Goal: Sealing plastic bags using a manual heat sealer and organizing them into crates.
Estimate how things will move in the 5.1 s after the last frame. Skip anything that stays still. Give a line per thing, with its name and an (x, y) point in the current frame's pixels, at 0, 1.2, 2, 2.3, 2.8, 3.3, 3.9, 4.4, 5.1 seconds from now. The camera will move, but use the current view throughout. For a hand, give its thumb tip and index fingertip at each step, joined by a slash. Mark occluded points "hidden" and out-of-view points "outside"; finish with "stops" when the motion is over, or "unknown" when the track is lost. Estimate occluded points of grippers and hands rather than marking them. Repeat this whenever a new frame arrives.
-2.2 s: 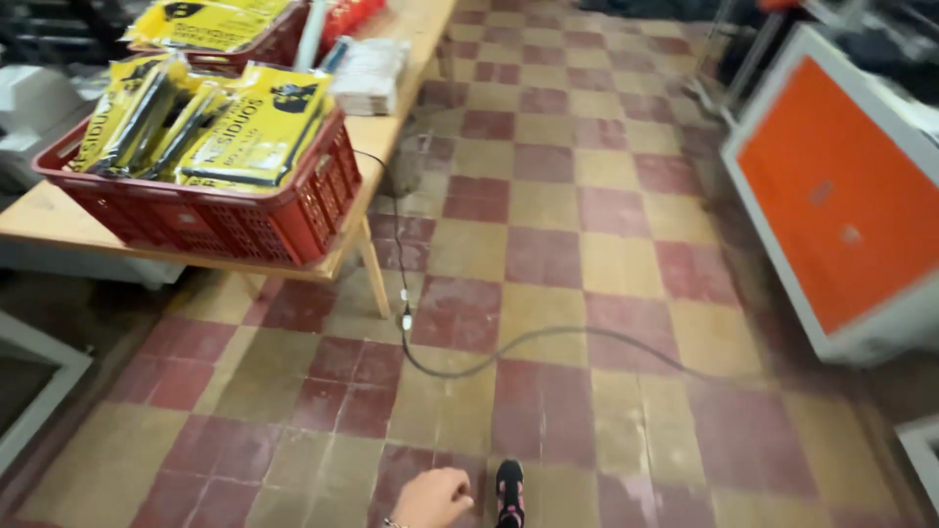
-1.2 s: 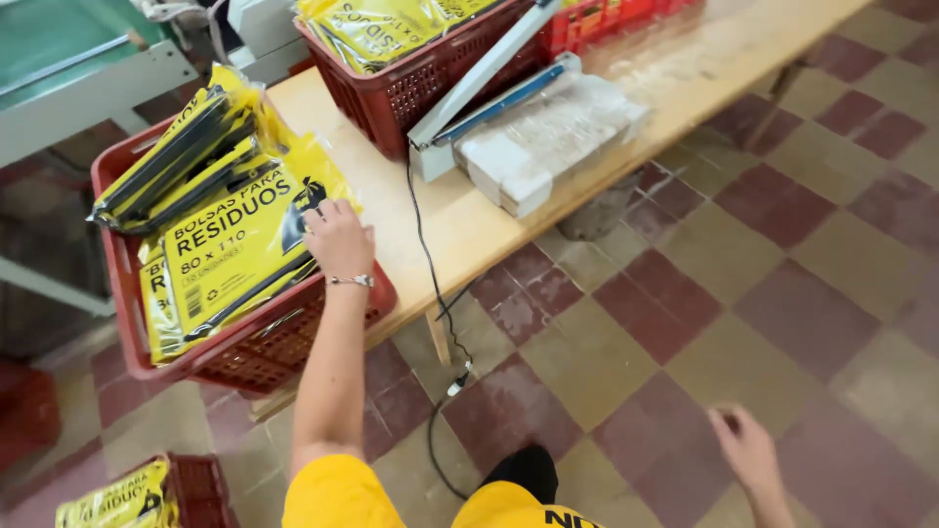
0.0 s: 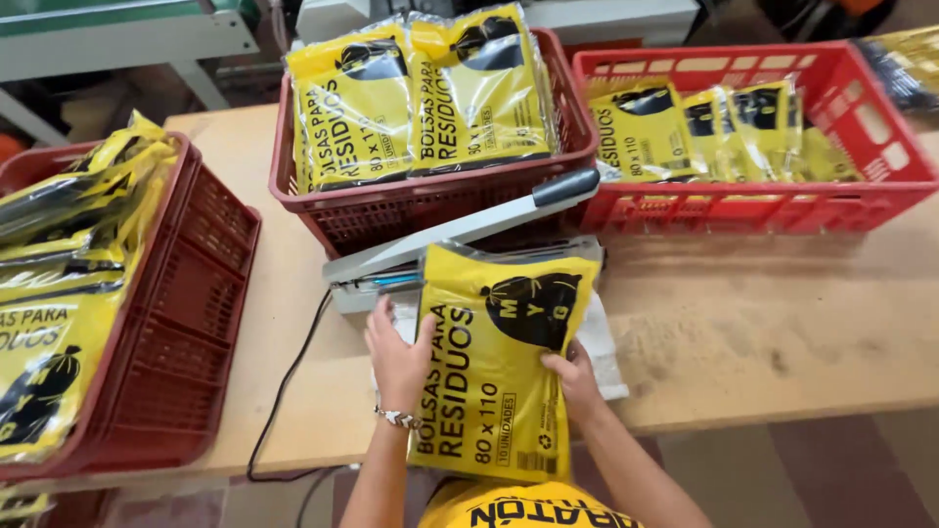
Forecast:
yellow pack of trash bags: (496, 362) (478, 379) (461, 388) (451, 385) (453, 389) (478, 379) (471, 369) (475, 368) (476, 363)
grey heat sealer with lever arm: (467, 229) (474, 263) (471, 264) (471, 264) (468, 266) (471, 255) (484, 231) (484, 231) (478, 237)
left hand: (433, 320)/(394, 299) (417, 339)/(408, 337) (414, 320)/(403, 335) (411, 320)/(392, 329) (409, 321)/(396, 334) (403, 322)/(401, 325) (394, 308)/(397, 314) (395, 301)/(395, 310) (393, 296)/(394, 302)
right hand: (533, 360)/(540, 337) (521, 235)/(534, 235) (521, 236)/(532, 236) (521, 236)/(532, 237) (518, 237)/(532, 239) (532, 218)/(535, 219) (522, 284)/(525, 282) (523, 274)/(529, 273) (460, 220)/(486, 224)

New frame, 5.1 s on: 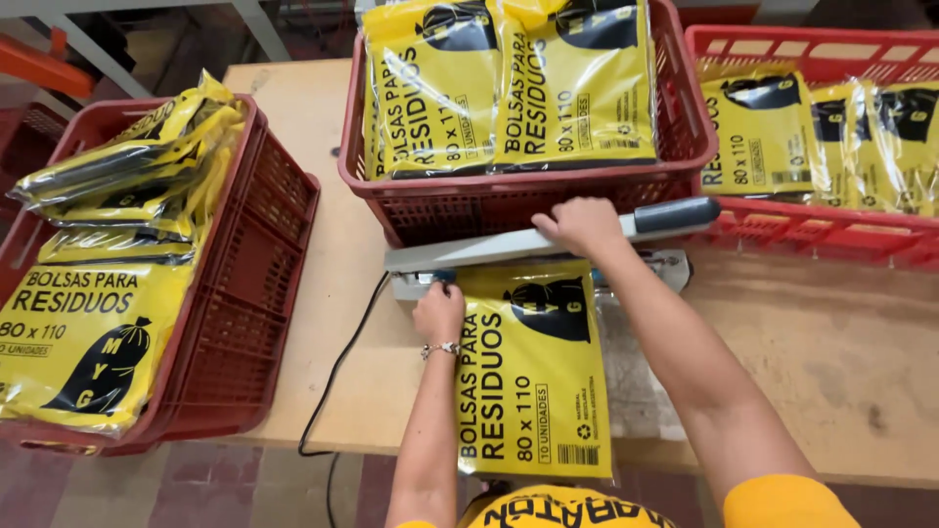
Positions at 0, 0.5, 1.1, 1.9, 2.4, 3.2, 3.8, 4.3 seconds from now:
yellow pack of trash bags: (531, 367) (529, 375) (532, 379) (528, 382) (529, 374) (527, 363) (535, 372) (552, 376)
grey heat sealer with lever arm: (550, 239) (543, 257) (542, 263) (542, 262) (546, 259) (563, 242) stops
left hand: (453, 289)/(452, 294) (455, 289)/(455, 296) (510, 328)/(481, 304) (498, 335)/(464, 312) (498, 339)/(450, 318) (491, 345)/(480, 339) (451, 307)/(456, 303) (465, 308)/(470, 301)
right hand: (536, 222)/(562, 227) (543, 241)/(563, 244) (537, 248)/(557, 242) (538, 248)/(559, 243) (541, 243)/(562, 244) (585, 309)/(598, 294) (604, 273)/(597, 275) (626, 282)/(625, 277)

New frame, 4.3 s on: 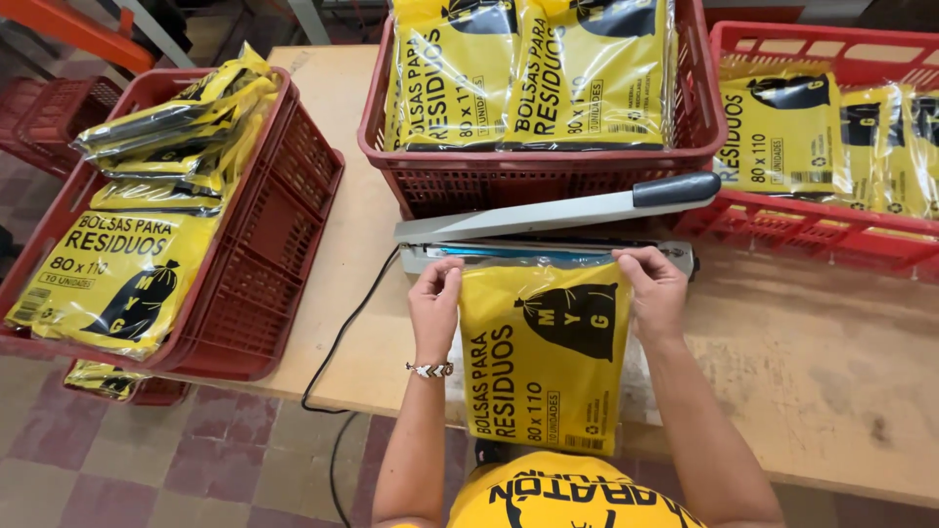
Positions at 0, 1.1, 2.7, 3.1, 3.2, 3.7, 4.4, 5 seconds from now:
yellow pack of trash bags: (543, 352) (745, 315) (772, 127) stops
yellow pack of trash bags: (176, 114) (176, 114) (230, 61) (332, 171) (420, 277) (541, 328) (551, 366) (546, 360)
left hand: (457, 270)/(463, 264) (547, 236)/(541, 209) (189, 46)/(209, 65) (294, 107)/(321, 116) (390, 218)/(408, 247) (458, 297)/(466, 282) (489, 276)/(487, 279) (482, 263)/(474, 267)
right hand: (618, 259)/(617, 254) (810, 340)/(822, 337) (571, 300)/(571, 286) (369, 290)/(417, 189) (430, 326)/(465, 258) (585, 343)/(584, 330) (621, 293)/(628, 290) (617, 280)/(616, 275)

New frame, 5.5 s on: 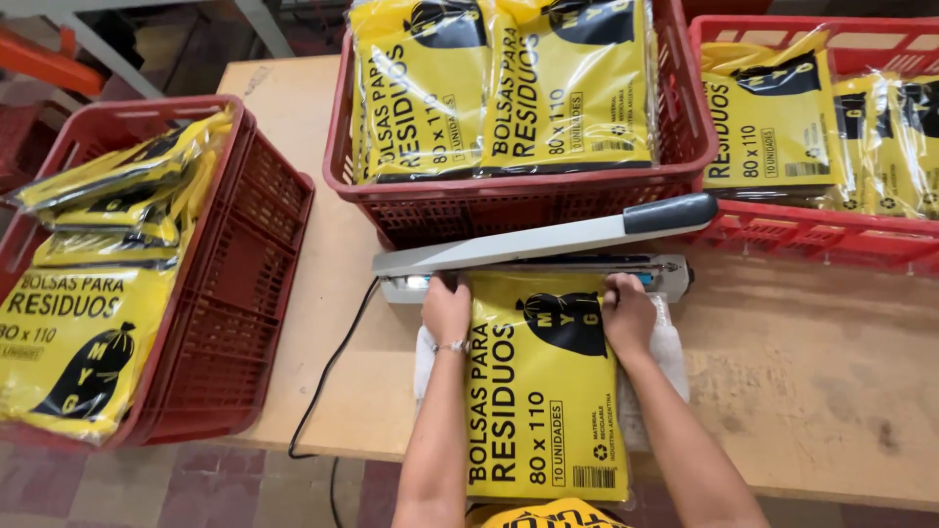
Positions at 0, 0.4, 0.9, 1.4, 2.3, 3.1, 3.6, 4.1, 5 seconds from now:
yellow pack of trash bags: (544, 381) (537, 375) (540, 377) (541, 374) (533, 387) (526, 390) (521, 388) (530, 382) (554, 365)
grey heat sealer with lever arm: (546, 239) (546, 239) (546, 239) (541, 250) (533, 261) (530, 267) (526, 266) (532, 262) (543, 244)
left hand: (462, 285)/(449, 284) (452, 295)/(449, 291) (454, 296)/(450, 292) (456, 287)/(450, 289) (493, 331)/(455, 323) (493, 331)/(456, 323) (494, 338)/(451, 320) (503, 335)/(458, 320) (518, 353)/(502, 328)
right hand: (608, 291)/(606, 283) (602, 290)/(602, 281) (605, 275)/(608, 266) (541, 225)/(568, 233) (531, 246)/(560, 242) (530, 255)/(553, 240) (529, 249)/(556, 239) (532, 248)/(558, 241) (613, 390)/(620, 372)

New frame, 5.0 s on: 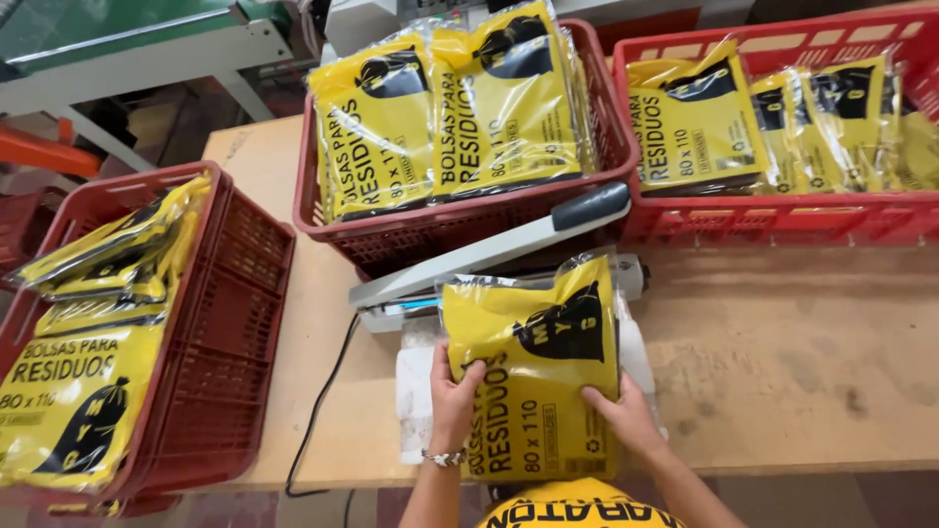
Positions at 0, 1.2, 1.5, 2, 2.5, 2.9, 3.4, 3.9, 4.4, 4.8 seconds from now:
yellow pack of trash bags: (531, 374) (700, 117) stops
yellow pack of trash bags: (117, 235) (117, 235) (117, 235) (148, 225) (138, 234) (318, 272) (534, 364) (536, 405) (531, 402) (525, 403)
left hand: (485, 363)/(469, 342) (374, 401)/(370, 396) (170, 341)/(168, 338) (174, 209)/(172, 209) (133, 209)/(142, 217) (201, 244)/(238, 238) (424, 360)/(389, 320) (470, 347)/(470, 351) (450, 327)/(448, 327) (440, 324)/(437, 328)

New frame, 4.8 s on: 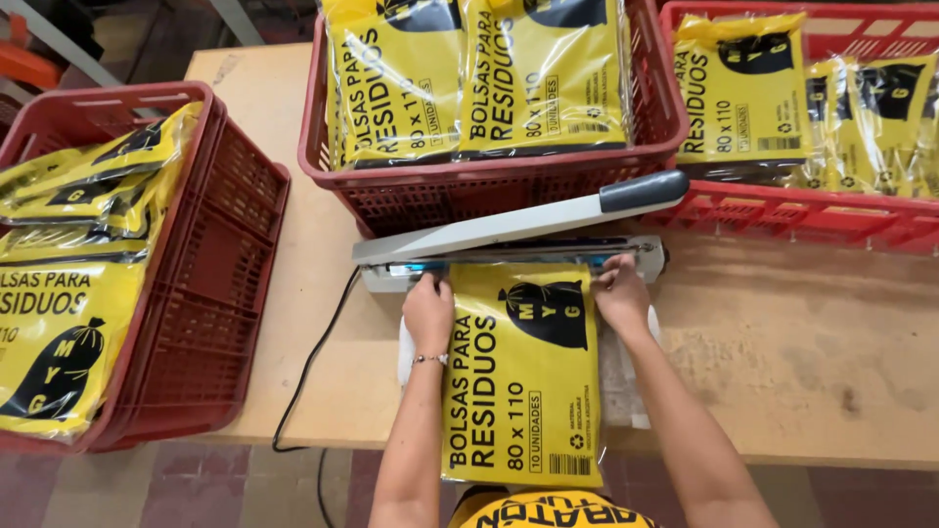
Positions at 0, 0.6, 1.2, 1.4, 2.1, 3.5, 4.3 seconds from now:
grey heat sealer with lever arm: (521, 221) (521, 221) (520, 243) (515, 251) (515, 250) (514, 250) (527, 226)
left hand: (444, 284)/(440, 288) (443, 280)/(437, 289) (441, 275)/(437, 282) (441, 276)/(438, 283) (475, 311)/(441, 295) stops
right hand: (593, 285)/(603, 273) (588, 271)/(591, 264) (524, 217)/(548, 224) (520, 228)/(550, 231) (518, 239)/(543, 229) (518, 239)/(544, 228) (565, 243)/(547, 237)

